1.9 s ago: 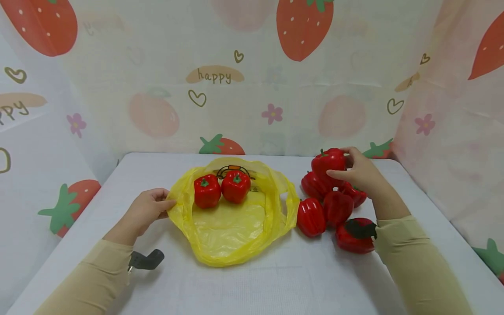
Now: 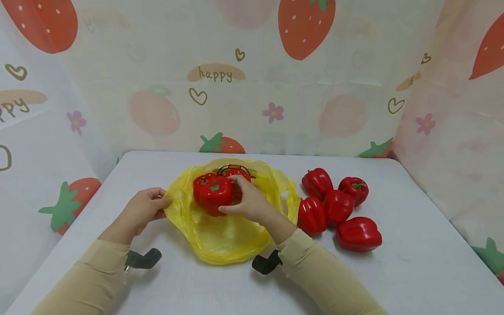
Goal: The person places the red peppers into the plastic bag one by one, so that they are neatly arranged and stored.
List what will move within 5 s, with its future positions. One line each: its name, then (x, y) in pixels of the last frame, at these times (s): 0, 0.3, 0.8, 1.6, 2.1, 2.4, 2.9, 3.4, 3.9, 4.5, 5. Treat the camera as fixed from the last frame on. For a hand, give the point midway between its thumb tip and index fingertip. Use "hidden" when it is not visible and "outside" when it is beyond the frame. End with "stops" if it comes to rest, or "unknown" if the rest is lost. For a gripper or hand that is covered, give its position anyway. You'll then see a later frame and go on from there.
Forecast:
red bell pepper: (216, 195) (208, 200) (204, 205) (202, 212) stops
right hand: (222, 191) (215, 195) (211, 199) (210, 207) (211, 207) (213, 204) (222, 198) (242, 190) (279, 184) (324, 189) (349, 203)

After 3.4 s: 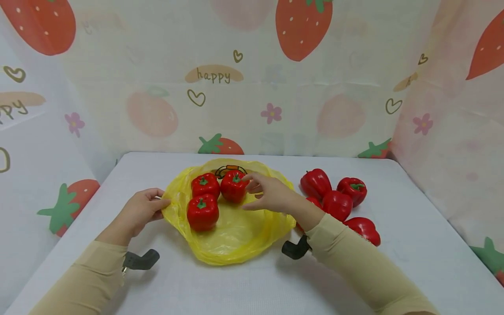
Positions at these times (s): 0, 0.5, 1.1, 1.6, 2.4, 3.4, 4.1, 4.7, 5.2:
red bell pepper: (362, 231) (362, 231) (362, 231) (362, 231) (362, 231) (359, 233) (365, 227) (361, 227) (363, 219)
right hand: (241, 191) (277, 185) (323, 189) (347, 204) (355, 220) (353, 226) (356, 218) (353, 219) (354, 210)

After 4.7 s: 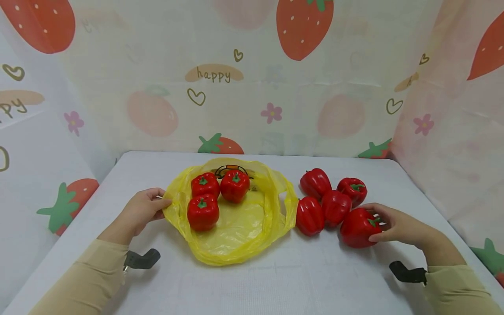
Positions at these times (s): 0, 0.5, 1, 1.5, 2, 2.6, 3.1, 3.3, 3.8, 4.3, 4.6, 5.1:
red bell pepper: (361, 227) (363, 220) (336, 196) (294, 184) (257, 186) (238, 190) (235, 199) (232, 202) stops
right hand: (353, 219) (354, 211) (329, 191) (289, 180) (255, 182) (238, 185) (233, 192) (232, 196) (230, 199) (230, 198) (232, 198) (235, 197)

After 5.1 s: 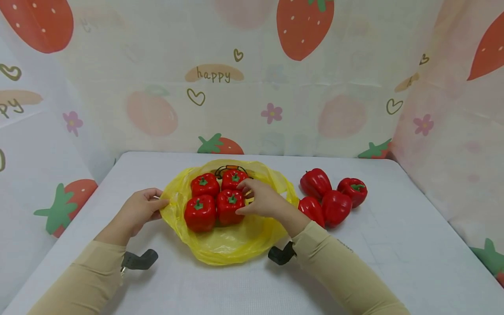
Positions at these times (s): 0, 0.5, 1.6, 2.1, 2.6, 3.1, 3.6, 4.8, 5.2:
red bell pepper: (311, 210) (311, 210) (311, 210) (311, 210) (313, 217) (312, 219) (306, 219) (305, 228) (307, 234)
right hand: (235, 198) (240, 190) (297, 180) (307, 189) (303, 198) (300, 207) (293, 209) (292, 217) (296, 219)

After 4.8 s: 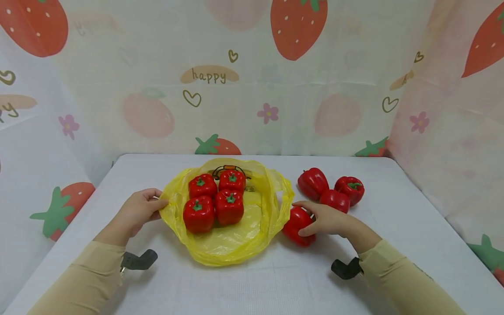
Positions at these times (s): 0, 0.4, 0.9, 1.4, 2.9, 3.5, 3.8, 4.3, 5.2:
red bell pepper: (298, 226) (301, 231) (307, 229) (312, 207) (235, 212) (225, 223) (225, 231) (223, 235) (219, 237)
right hand: (290, 216) (293, 218) (298, 215) (302, 196) (235, 202) (225, 214) (224, 222) (223, 226) (228, 232)

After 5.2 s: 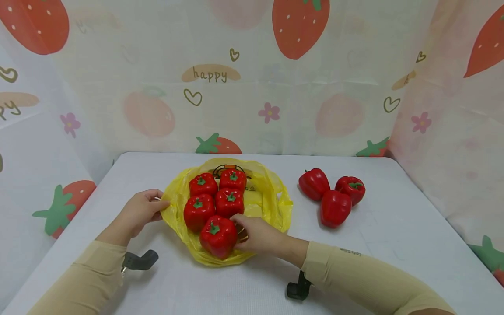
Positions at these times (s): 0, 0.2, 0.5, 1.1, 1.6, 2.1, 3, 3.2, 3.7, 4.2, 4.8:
right hand: (228, 231) (229, 231) (233, 227) (251, 204) (279, 184) (313, 172) (343, 176) (343, 178) (341, 182) stops

